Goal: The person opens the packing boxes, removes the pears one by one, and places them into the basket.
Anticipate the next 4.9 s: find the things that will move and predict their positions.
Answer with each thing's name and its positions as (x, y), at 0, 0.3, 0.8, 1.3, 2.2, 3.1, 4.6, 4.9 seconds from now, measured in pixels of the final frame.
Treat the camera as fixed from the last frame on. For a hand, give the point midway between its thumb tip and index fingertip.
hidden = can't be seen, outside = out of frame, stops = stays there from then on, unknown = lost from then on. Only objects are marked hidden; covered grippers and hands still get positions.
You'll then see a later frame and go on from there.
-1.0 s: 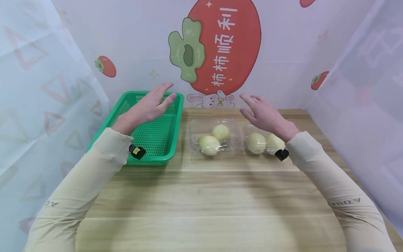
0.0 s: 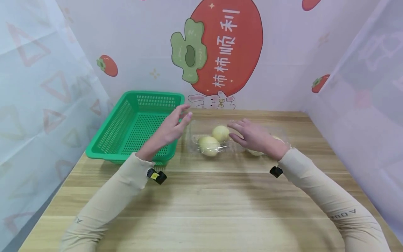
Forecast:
left hand: (188, 109) (192, 117) (198, 126) (200, 131) (193, 134) (193, 140) (190, 141) (190, 142)
right hand: (225, 131) (224, 140) (224, 146) (227, 150) (229, 151) (227, 152) (226, 149) (226, 149)

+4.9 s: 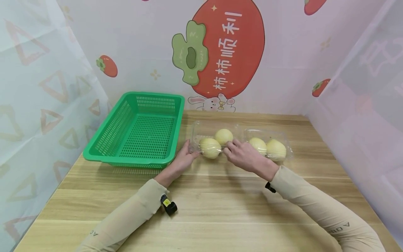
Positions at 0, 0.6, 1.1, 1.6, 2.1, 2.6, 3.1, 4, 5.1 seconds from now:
right hand: (226, 152) (228, 151) (233, 142) (234, 136) (232, 124) (234, 113) (228, 103) (226, 96) (226, 99)

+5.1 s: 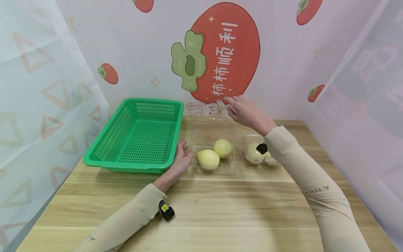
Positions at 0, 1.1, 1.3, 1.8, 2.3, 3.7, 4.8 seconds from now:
left hand: (187, 148) (196, 139) (195, 137) (193, 129) (177, 125) (130, 114) (109, 119)
right hand: (223, 105) (218, 119) (217, 122) (212, 131) (206, 140) (193, 152) (192, 155)

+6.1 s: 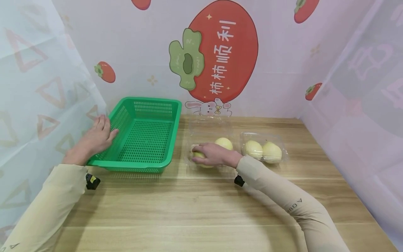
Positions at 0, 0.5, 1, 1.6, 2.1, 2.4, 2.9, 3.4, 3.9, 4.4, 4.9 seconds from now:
pale yellow pear: (204, 157) (205, 156) (204, 144) (194, 124) (177, 121) (164, 119) (148, 122) (139, 124) (140, 126) (140, 132) (136, 133)
right hand: (188, 157) (189, 154) (188, 140) (177, 122) (160, 117) (147, 116) (131, 122) (123, 124) (123, 124) (123, 128) (123, 121)

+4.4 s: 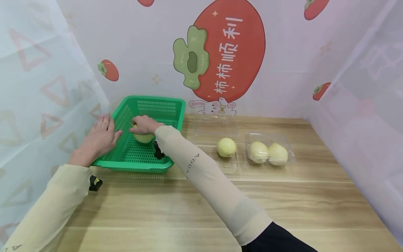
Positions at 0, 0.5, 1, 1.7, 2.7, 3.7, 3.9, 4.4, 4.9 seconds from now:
right hand: (126, 127) (126, 120) (122, 111) (143, 114) (188, 131) (209, 147) (211, 149) stops

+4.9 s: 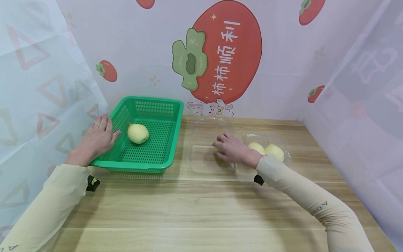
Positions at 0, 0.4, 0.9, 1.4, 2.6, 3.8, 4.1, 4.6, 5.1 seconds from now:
pale yellow pear: (224, 150) (225, 152) (224, 155) (225, 154) (206, 131) (173, 117) (164, 114) (156, 111) (150, 109)
right hand: (211, 150) (211, 151) (212, 156) (212, 153) (192, 131) (160, 117) (150, 115) (142, 111) (136, 109)

